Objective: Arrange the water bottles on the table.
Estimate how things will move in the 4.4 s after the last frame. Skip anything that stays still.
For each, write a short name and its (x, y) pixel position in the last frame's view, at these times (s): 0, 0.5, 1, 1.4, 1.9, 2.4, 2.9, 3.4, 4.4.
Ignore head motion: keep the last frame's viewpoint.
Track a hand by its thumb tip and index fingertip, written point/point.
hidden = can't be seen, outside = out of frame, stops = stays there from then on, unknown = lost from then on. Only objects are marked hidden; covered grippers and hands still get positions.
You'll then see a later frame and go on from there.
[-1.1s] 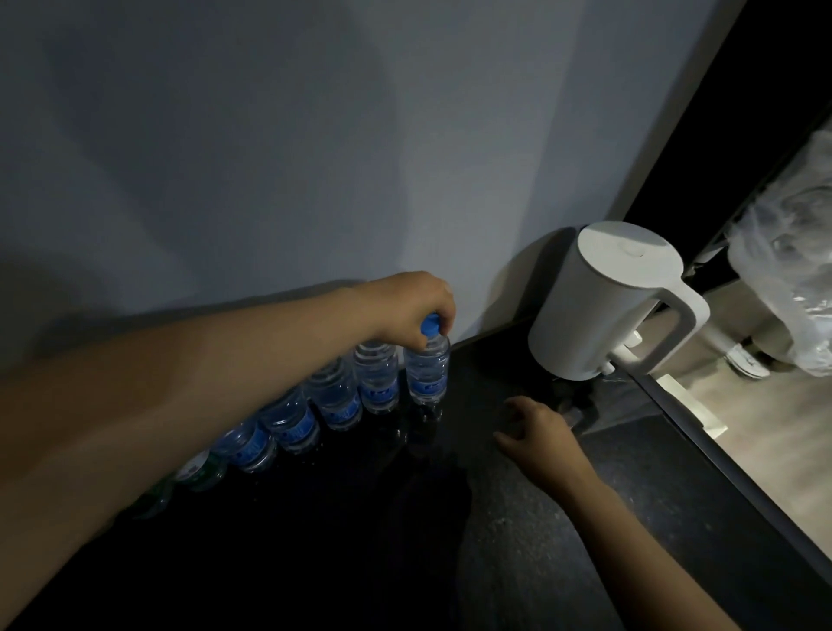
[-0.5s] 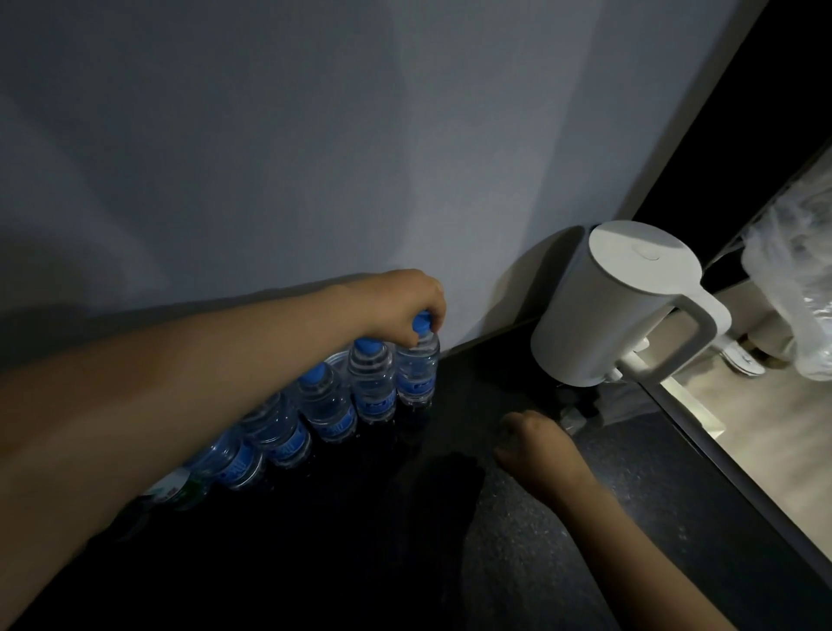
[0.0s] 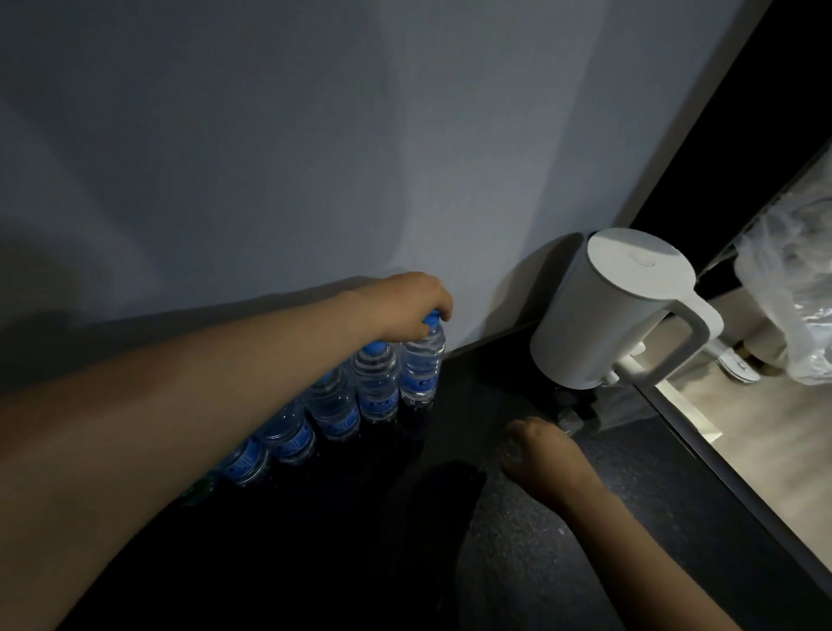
clear water bottle with blue cap and label: hidden outside outside outside outside (548, 477) (495, 379) (481, 360) (472, 359)
left hand: (425, 326)/(447, 315) (432, 445)/(461, 424) outside outside outside outside/(435, 601) (381, 563)/(397, 528) (384, 521)/(397, 493) (375, 519)/(389, 494)
right hand: (503, 453)/(502, 436) (551, 556)/(543, 517) outside outside outside (574, 489)/(582, 457) (502, 367)/(508, 345) (462, 327)/(489, 323) (472, 335)/(462, 324)

